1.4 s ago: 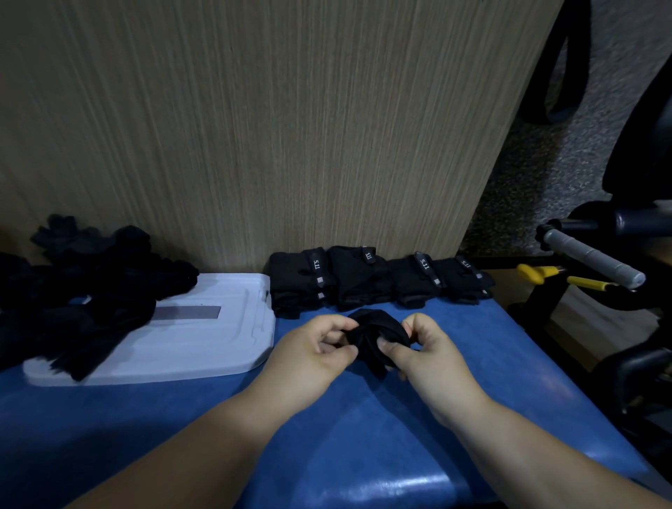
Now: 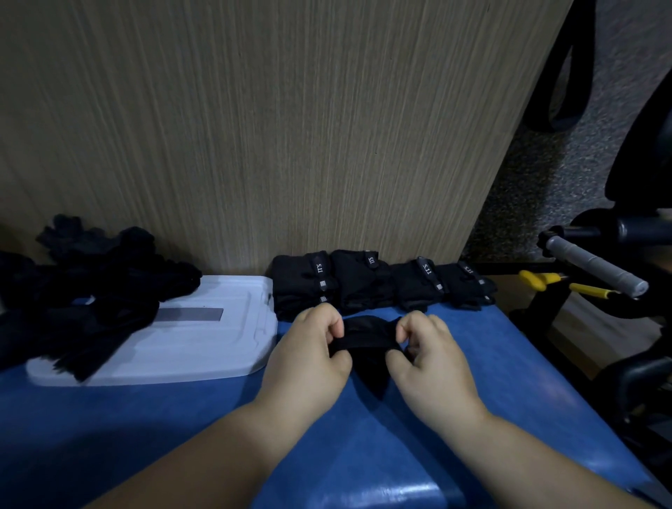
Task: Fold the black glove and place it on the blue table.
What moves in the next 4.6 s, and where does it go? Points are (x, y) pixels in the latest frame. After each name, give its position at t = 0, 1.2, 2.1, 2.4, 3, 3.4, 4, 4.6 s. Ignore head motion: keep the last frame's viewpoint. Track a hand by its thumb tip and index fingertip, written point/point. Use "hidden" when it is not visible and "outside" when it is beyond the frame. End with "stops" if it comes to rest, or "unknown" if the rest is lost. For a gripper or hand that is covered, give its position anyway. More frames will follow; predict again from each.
black fingerless glove: (369, 346) (387, 362) (377, 374) (373, 376) (368, 381) (372, 381) (379, 385) (377, 376)
left hand: (342, 345)/(340, 339) (353, 348)/(327, 345) (353, 345)/(344, 319) (353, 348)/(347, 334) (339, 341)/(332, 344) (350, 360)/(358, 351) (372, 388)/(387, 356) (363, 376)/(376, 356)
right hand: (393, 352)/(397, 344) (400, 341)/(421, 345) (385, 368)/(382, 327) (392, 356)/(388, 329) (367, 390)/(355, 348) (368, 389)/(367, 337) (380, 402)/(373, 345) (382, 375)/(393, 347)

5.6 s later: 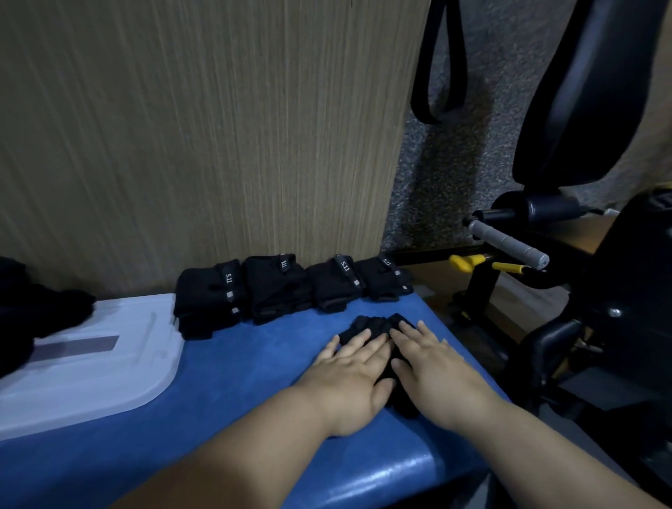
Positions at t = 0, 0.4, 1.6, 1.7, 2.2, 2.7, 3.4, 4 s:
black fingerless glove: (386, 359) (387, 357) (412, 356) stops
black fingerless glove: (10, 346) (10, 346) outside outside outside (178, 373) (258, 364) (255, 371)
left hand: (391, 377)/(392, 335) (388, 377)/(378, 329) outside outside outside (158, 372)/(158, 354) (273, 396)/(257, 387) (255, 363)/(243, 368)
right hand: (394, 352)/(391, 320) (394, 359)/(403, 327) outside outside (7, 383)/(14, 379) (216, 358)/(228, 328) (290, 371)/(292, 355) (265, 388)/(276, 369)

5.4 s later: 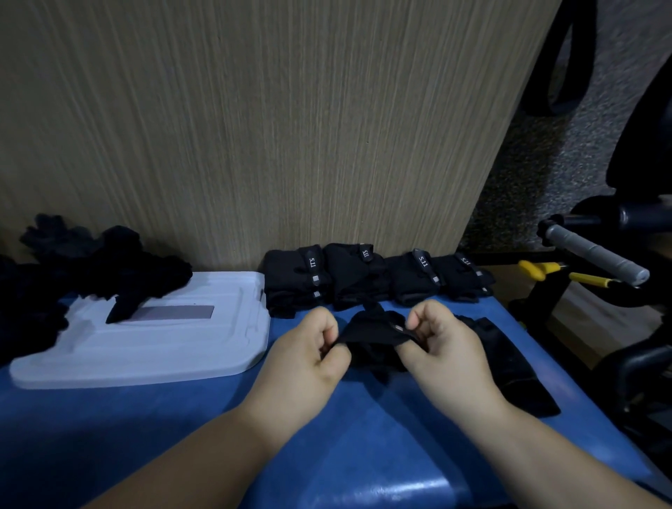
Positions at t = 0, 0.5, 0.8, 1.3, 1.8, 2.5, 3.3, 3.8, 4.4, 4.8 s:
black fingerless glove: (506, 364) (506, 364) (506, 364) (506, 364) (506, 364) (506, 364) (506, 364) (506, 364) (488, 365) (469, 368)
black fingerless glove: (374, 338) (381, 344) (355, 360) (345, 341) (370, 347) (372, 358) (378, 376) (377, 378) (392, 376) (395, 375)
left hand: (338, 341)/(328, 347) (375, 360)/(350, 371) (347, 313)/(362, 337) (313, 311)/(340, 311) (357, 321)/(382, 326) (358, 326)/(365, 324) (373, 362)/(373, 325) (370, 370)/(386, 333) (388, 391)/(399, 353) (390, 391)/(400, 354)
right hand: (396, 340)/(408, 334) (408, 339)/(390, 318) (377, 368)/(345, 323) (384, 365)/(371, 351) (371, 346)/(362, 329) (385, 347)/(383, 311) (377, 370)/(379, 340) (382, 405)/(382, 353) (503, 337)/(505, 329) (472, 358)/(489, 367)

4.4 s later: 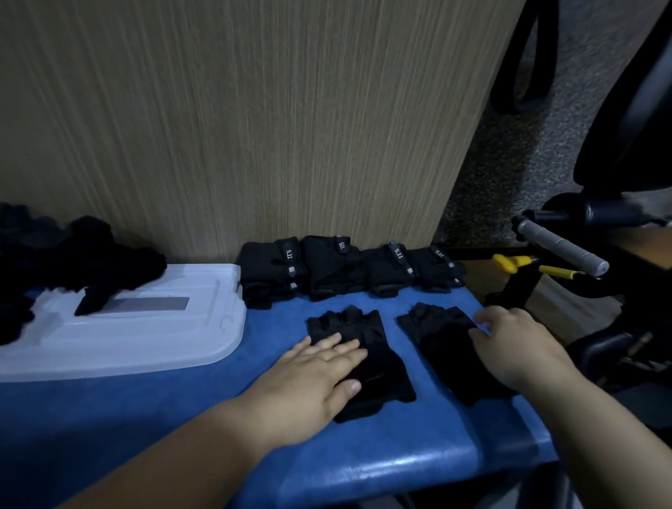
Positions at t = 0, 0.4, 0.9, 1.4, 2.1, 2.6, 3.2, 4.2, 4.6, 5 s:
black fingerless glove: (457, 351) (438, 354) (375, 355) (376, 355) (359, 353) (353, 353) (353, 359) (356, 355) (353, 352) (353, 337)
black fingerless glove: (364, 362) (367, 361) (351, 400) (354, 401) (356, 404) (354, 405) (362, 407) (361, 405) (355, 384) hidden
left hand: (359, 376)/(371, 341) (361, 376)/(373, 342) (342, 335)/(342, 363) (353, 331)/(327, 358) (335, 341)/(318, 299) (333, 343)/(336, 318) (344, 362)/(358, 330) (324, 391)/(359, 351) (335, 382)/(353, 353) (323, 327)/(328, 325)
right hand: (470, 324)/(474, 317) (441, 344)/(456, 352) (406, 330)/(397, 320) (386, 330)/(390, 326) (369, 338)/(364, 318) (369, 332)/(360, 316) (354, 354)/(343, 317) (403, 367)/(372, 343) (382, 362)/(371, 355) (362, 383)/(357, 335)

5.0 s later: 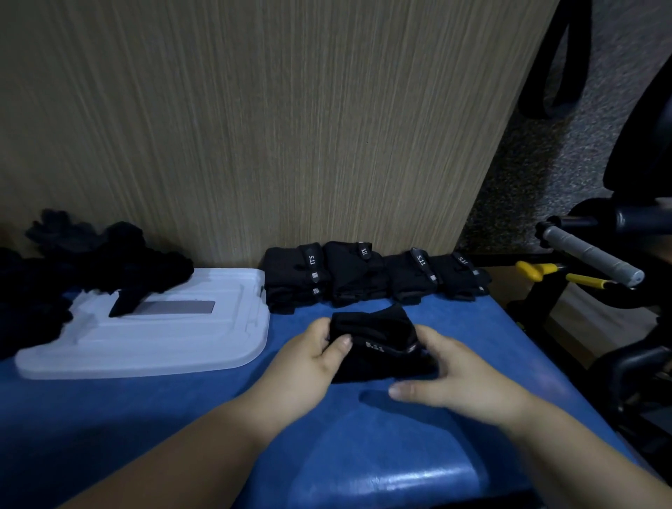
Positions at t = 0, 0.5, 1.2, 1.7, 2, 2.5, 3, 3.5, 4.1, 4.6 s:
black fingerless glove: (378, 344) (377, 349) (378, 358) (379, 367) (377, 369) (380, 338) (416, 285) (414, 254) (402, 265) (397, 268)
left hand: (347, 334)/(353, 332) (359, 341)/(334, 296) (375, 364)/(372, 317) (341, 348)/(332, 310) (358, 341)/(338, 354) (372, 328)/(331, 302) (408, 281)/(379, 258) (390, 261)/(374, 234) (377, 279)/(370, 250) (382, 278)/(373, 248)
right hand: (388, 392)/(382, 342) (384, 336)/(392, 342) (388, 340)/(372, 309) (387, 350)/(395, 349) (381, 355)/(397, 357) (393, 322)/(389, 322) (420, 291)/(424, 272) (418, 241)/(427, 231) (408, 254)/(409, 236) (405, 255)/(408, 247)

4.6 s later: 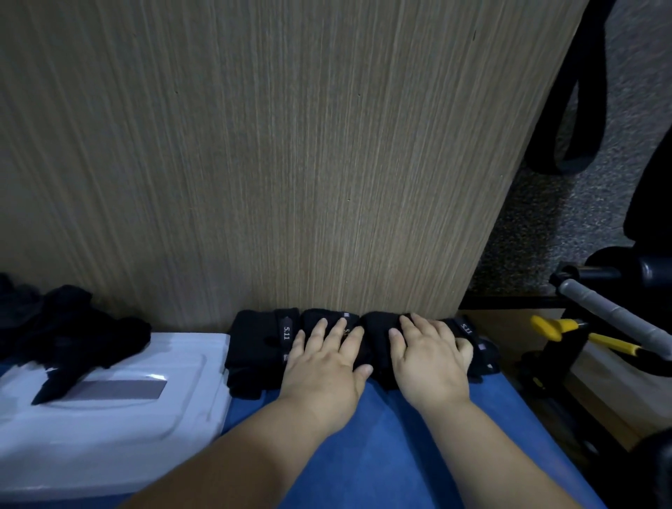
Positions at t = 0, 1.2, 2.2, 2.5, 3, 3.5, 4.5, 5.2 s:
black fingerless glove: (92, 352) (92, 352) (123, 392) (216, 433) (299, 492) (320, 466) (307, 437) (295, 457)
left hand: (367, 356)/(359, 315) (9, 410)/(6, 371) (88, 396)/(102, 402) (182, 429)/(183, 427) (261, 455)/(277, 434) outside/(298, 467) (295, 465)/(283, 470) (273, 451)/(258, 460)
right hand: (397, 325)/(402, 311) (88, 384)/(108, 333) (119, 398)/(130, 391) (195, 455)/(218, 404) outside/(301, 469) outside/(331, 464) (328, 483)/(337, 441) (306, 484)/(334, 500)

